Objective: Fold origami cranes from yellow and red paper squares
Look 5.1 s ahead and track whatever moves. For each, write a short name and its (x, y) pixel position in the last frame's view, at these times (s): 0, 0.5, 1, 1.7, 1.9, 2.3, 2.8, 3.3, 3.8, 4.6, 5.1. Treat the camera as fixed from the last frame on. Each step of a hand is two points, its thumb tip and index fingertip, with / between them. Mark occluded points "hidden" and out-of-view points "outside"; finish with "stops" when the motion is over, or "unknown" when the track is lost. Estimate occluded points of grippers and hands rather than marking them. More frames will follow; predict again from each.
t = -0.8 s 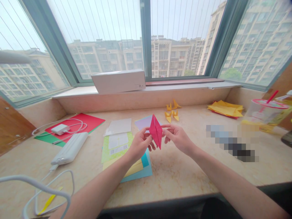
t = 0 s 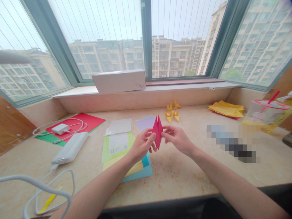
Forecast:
red folded origami paper: (158, 131) (158, 135) (163, 145) (160, 145) stops
left hand: (157, 133)/(159, 132) (161, 139)/(162, 139) (157, 140)/(152, 149) (160, 148)/(162, 152) (159, 147)/(159, 151) (157, 145)/(159, 148) (158, 149)/(160, 150) (158, 147)/(161, 148) (157, 145)/(160, 145) (158, 146)/(155, 152) (160, 150)/(158, 150)
right hand: (160, 134)/(159, 130) (161, 134)/(159, 131) (162, 139)/(159, 140) (162, 148)/(159, 150) (160, 148)/(160, 152) (162, 146)/(162, 149) (162, 150)/(163, 153) (161, 142)/(160, 141) (161, 144)/(159, 146) (166, 147)/(161, 150) (162, 151)/(162, 152)

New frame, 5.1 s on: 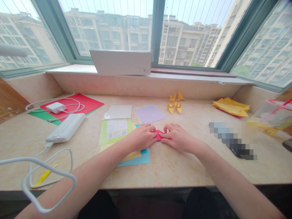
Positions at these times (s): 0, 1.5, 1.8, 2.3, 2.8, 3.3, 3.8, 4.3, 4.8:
left hand: (158, 140)/(156, 140) (157, 137)/(156, 140) (156, 139)/(160, 140) (157, 135)/(158, 137) (158, 137)/(158, 140) (157, 136)/(156, 141) (156, 136)/(154, 139) (156, 135)/(159, 134) (157, 134)/(156, 138)
right hand: (161, 141)/(160, 141) (162, 137)/(159, 140) (162, 139)/(158, 140) (161, 138)/(157, 139) (161, 138)/(160, 143) (158, 136)/(160, 141) (158, 136)/(163, 139) (158, 137)/(158, 135) (159, 137)/(159, 138)

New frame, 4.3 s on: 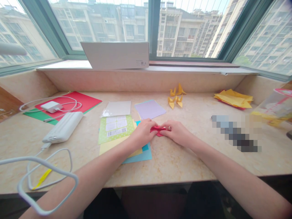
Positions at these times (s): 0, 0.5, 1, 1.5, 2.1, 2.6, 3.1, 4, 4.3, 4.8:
left hand: (157, 131)/(159, 130) (158, 129)/(156, 134) (159, 129)/(155, 134) (156, 130)/(156, 133) (155, 136)/(160, 134) (156, 127)/(161, 128) (157, 130)/(157, 133) (156, 129)/(153, 129) (158, 131)/(158, 132) (156, 129)/(158, 132)
right hand: (159, 132)/(159, 131) (160, 133)/(160, 134) (159, 134)/(157, 135) (161, 135)/(160, 138) (161, 133)/(160, 135) (162, 126)/(158, 128) (162, 126)/(164, 134) (162, 133)/(159, 134) (162, 133)/(158, 132) (162, 130)/(158, 130)

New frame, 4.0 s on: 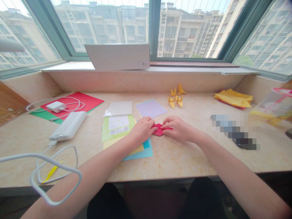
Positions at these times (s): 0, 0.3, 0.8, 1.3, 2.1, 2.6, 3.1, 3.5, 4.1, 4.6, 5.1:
left hand: (156, 128)/(154, 128) (159, 129)/(159, 130) (156, 128)/(159, 131) (156, 133)/(158, 134) (154, 133)/(159, 134) (154, 134)/(160, 135) (157, 129)/(155, 131) (157, 129)/(156, 132) (156, 128)/(155, 131) stops

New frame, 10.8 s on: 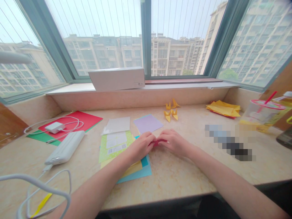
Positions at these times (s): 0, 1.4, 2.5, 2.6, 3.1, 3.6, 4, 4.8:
red folded origami paper: (157, 142) (159, 137) (158, 135) (158, 135) (157, 135) (156, 135) (158, 137) (157, 145)
left hand: (155, 143)/(156, 145) (154, 139)/(155, 140) (159, 134)/(157, 134) (160, 135)/(158, 133) (161, 136)/(159, 136) (159, 134)/(158, 135) (160, 135)/(160, 137) (160, 137)/(162, 141)
right hand: (159, 143)/(157, 144) (160, 139)/(158, 138) (158, 134)/(159, 133) (159, 134)/(160, 134) (158, 136)/(159, 136) (158, 136)/(156, 135) (159, 133)/(156, 132) (159, 134)/(156, 136)

